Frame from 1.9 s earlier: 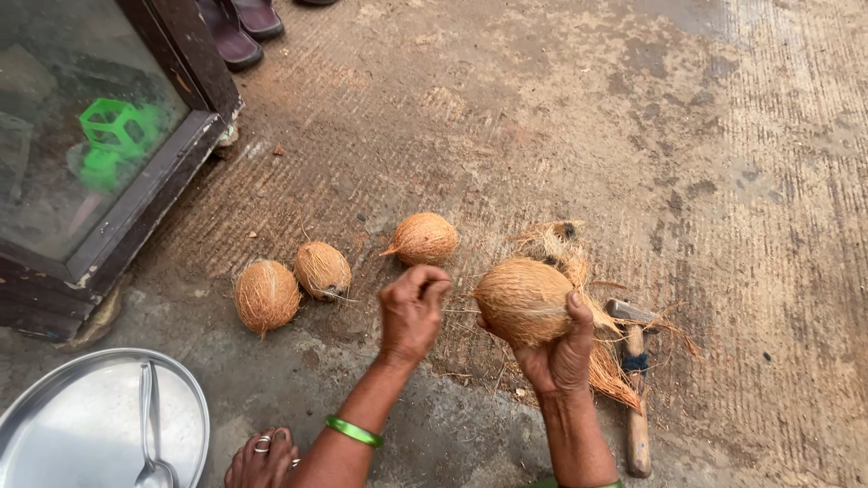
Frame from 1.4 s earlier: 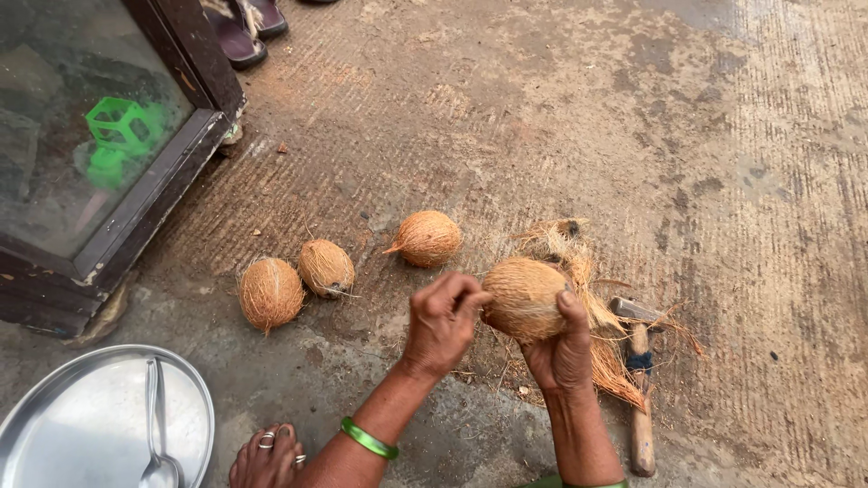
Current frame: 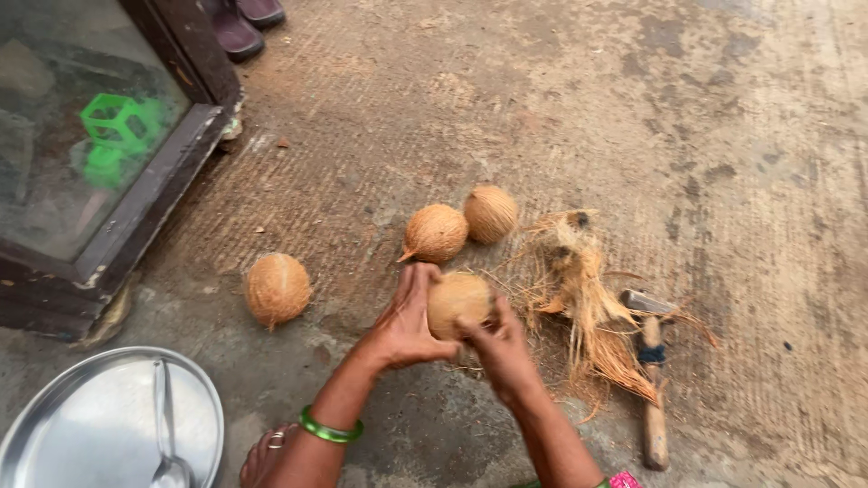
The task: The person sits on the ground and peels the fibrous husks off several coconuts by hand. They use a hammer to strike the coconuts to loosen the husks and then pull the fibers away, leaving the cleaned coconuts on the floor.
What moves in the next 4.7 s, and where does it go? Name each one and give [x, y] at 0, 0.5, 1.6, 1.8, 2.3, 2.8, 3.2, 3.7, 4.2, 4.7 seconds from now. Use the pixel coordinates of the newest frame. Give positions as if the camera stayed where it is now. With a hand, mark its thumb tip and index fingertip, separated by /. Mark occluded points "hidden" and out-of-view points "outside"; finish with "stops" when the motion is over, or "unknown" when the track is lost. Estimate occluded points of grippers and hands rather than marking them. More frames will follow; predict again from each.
small oval coconut: [460, 305] [455, 295] [459, 295] [449, 284] [459, 294] [455, 306] [470, 289] [487, 320] [479, 293] [470, 304]
left hand: [456, 350]/[434, 273] [461, 322]/[448, 266] [465, 316]/[436, 260] [447, 308]/[420, 244] [467, 323]/[430, 257] [437, 325]/[439, 254] [485, 326]/[444, 242] [484, 356]/[476, 284] [471, 330]/[455, 247] [498, 340]/[464, 268]
right hand: [462, 318]/[484, 284] [482, 307]/[488, 287] [497, 294]/[488, 297] [521, 293]/[517, 298] [507, 299]/[500, 305] [483, 319]/[484, 278] [489, 308]/[500, 275] [527, 294]/[519, 297] [506, 303]/[500, 275] [488, 314]/[489, 298]

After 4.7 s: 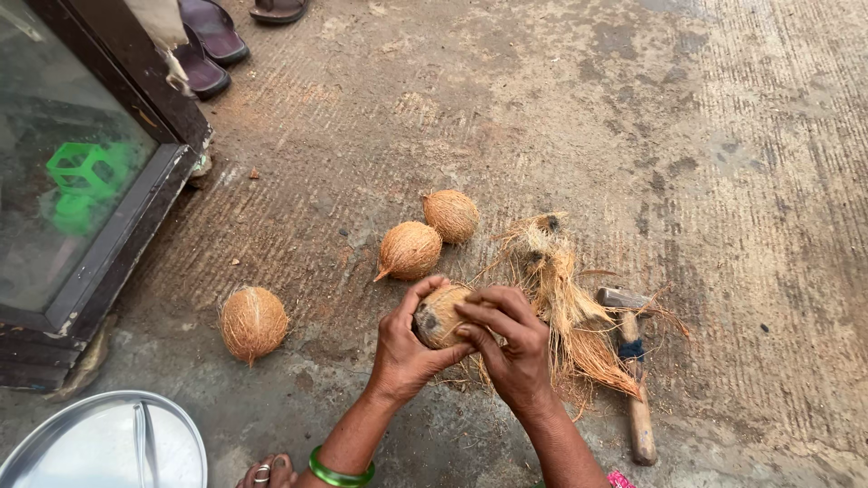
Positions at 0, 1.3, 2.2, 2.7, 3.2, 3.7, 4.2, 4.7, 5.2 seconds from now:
small oval coconut: [445, 316] [443, 312] [446, 326] [431, 304] [337, 261] [352, 259] stops
large round coconut: [254, 323] [254, 323] [254, 323] [254, 323] [254, 323] [276, 315] [434, 309] [434, 335] [449, 310]
left hand: [478, 348]/[440, 281] [472, 350]/[440, 278] [459, 364]/[430, 273] [443, 338]/[409, 262] [347, 263]/[316, 242] [293, 313]/[253, 281] [447, 341]/[414, 269] [441, 376]/[426, 275] [454, 354]/[429, 267]
right hand: [466, 324]/[466, 308] [465, 323]/[466, 314] [466, 318]/[466, 291] [509, 332]/[517, 325] [493, 336]/[503, 323] [458, 337]/[465, 329] [486, 303]/[484, 304] [470, 325]/[464, 294] [458, 328]/[479, 285]

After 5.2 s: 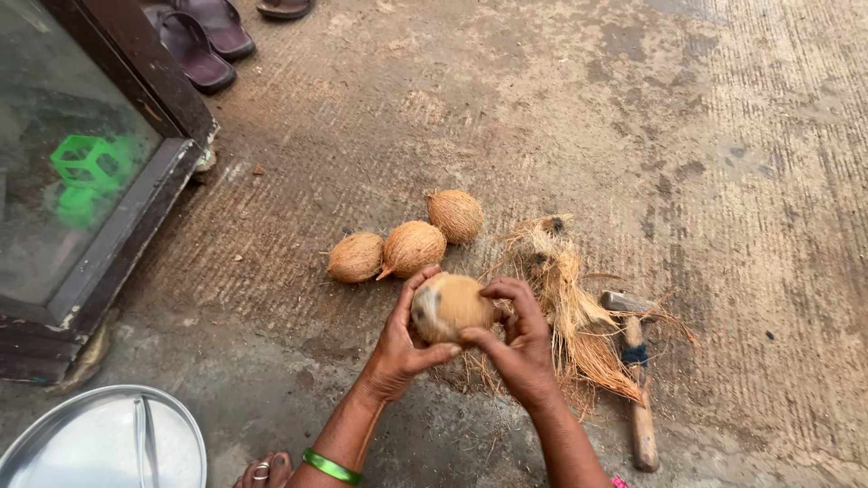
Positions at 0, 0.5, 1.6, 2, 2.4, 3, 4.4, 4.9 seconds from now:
large round coconut: [453, 309] [460, 325] [450, 318] [463, 333] [458, 332] [468, 352] [457, 319] [470, 329]
left hand: [457, 353]/[433, 266] [485, 370]/[457, 282] [461, 361]/[445, 277] [470, 375]/[452, 282] [459, 378]/[452, 280] [454, 404]/[471, 309] [483, 356]/[447, 277] [498, 368]/[463, 291]
right hand: [461, 328]/[483, 285] [497, 307]/[496, 304] [515, 299]/[524, 279] [499, 301]/[500, 306] [506, 305]/[504, 292] [516, 297]/[514, 296] [509, 299]/[509, 291] [515, 298]/[513, 310]

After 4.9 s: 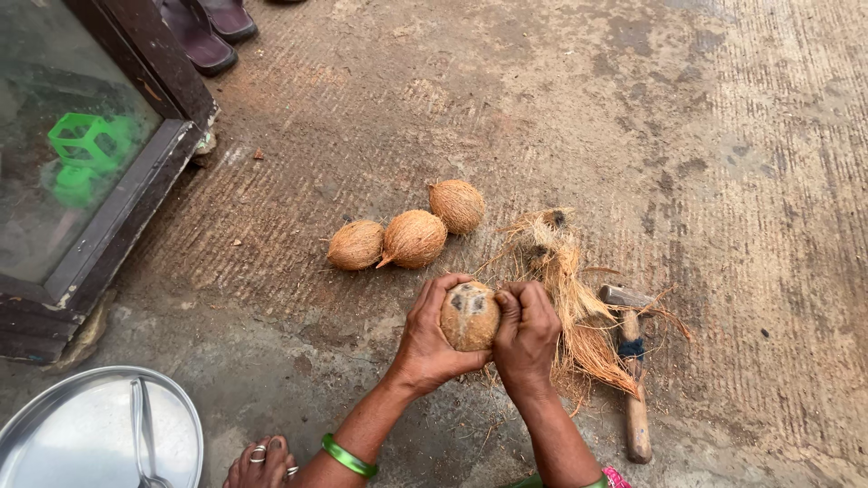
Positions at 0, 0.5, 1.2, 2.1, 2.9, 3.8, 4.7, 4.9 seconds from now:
large round coconut: [469, 316] [441, 299] [440, 301] [434, 294] [396, 280] [434, 286] [394, 274] [427, 288]
left hand: [495, 356]/[462, 279] [447, 298]/[419, 255] [441, 289]/[415, 265] [429, 277]/[399, 271] [385, 260]/[353, 268] [436, 302]/[403, 262] [383, 282]/[376, 246] [410, 293]/[403, 260]
right hand: [513, 288]/[511, 300] [463, 310]/[473, 275] [471, 302]/[475, 297] [447, 310]/[451, 299] [495, 301]/[501, 295] [473, 304]/[478, 286] [488, 306]/[493, 291] [474, 311]/[474, 295]

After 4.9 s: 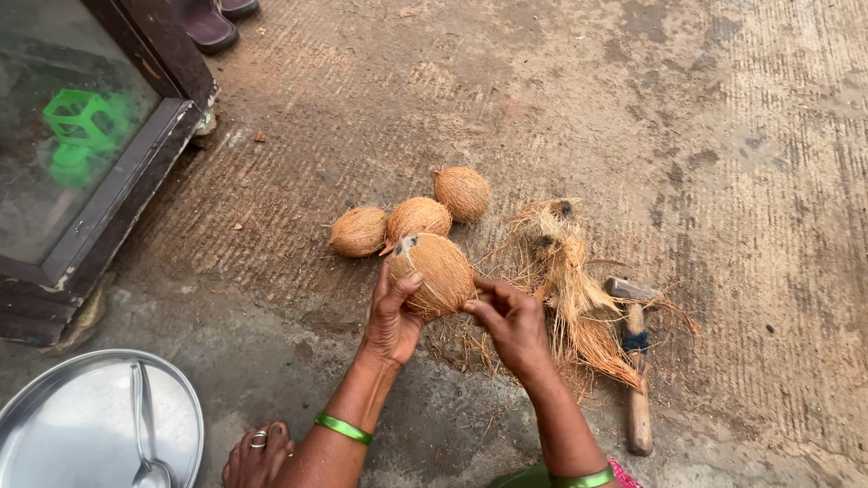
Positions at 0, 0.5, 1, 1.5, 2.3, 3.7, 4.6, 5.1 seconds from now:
small oval coconut: [358, 232] [358, 232] [358, 232] [358, 232] [358, 232] [469, 278] [475, 279] [424, 257]
large round coconut: [433, 275] [325, 253] [285, 251] stops
pile of coconut husk fibers: [572, 285] [572, 285] [549, 271] [538, 280] [567, 277] stops
left hand: [414, 280]/[406, 246] [327, 248]/[298, 227] [384, 268]/[331, 223] [594, 256]/[582, 226] [378, 248]/[358, 181] [473, 301]/[455, 250] [465, 292]/[449, 255] [416, 261]/[394, 239]
right hand: [477, 299]/[477, 283] [558, 278]/[566, 269] [546, 323]/[555, 285] [528, 379]/[554, 311] [526, 297]/[543, 269] [485, 305]/[493, 275] [509, 295]/[511, 285] [479, 321]/[476, 327]

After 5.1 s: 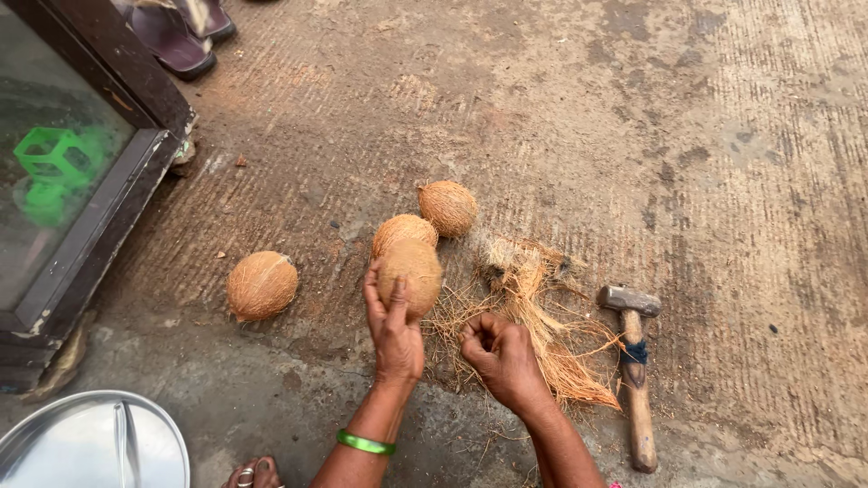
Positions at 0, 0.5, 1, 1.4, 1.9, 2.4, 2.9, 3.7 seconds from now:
small oval coconut: [410, 278] [458, 296] [446, 292] [452, 295] [407, 279] [465, 300] [400, 275] [447, 288]
left hand: [403, 281]/[381, 259] [451, 304]/[432, 270] [433, 302]/[422, 268] [450, 302]/[433, 266] [388, 279]/[387, 266] [423, 292]/[454, 282] [377, 276]/[380, 264] [406, 284]/[429, 268]
right hand: [471, 336]/[470, 342] [488, 312]/[487, 317] [478, 314]/[484, 296] [479, 322]/[477, 329] [445, 396]/[439, 402] [489, 314]/[495, 302] [456, 341]/[466, 339] [476, 329]/[499, 280]

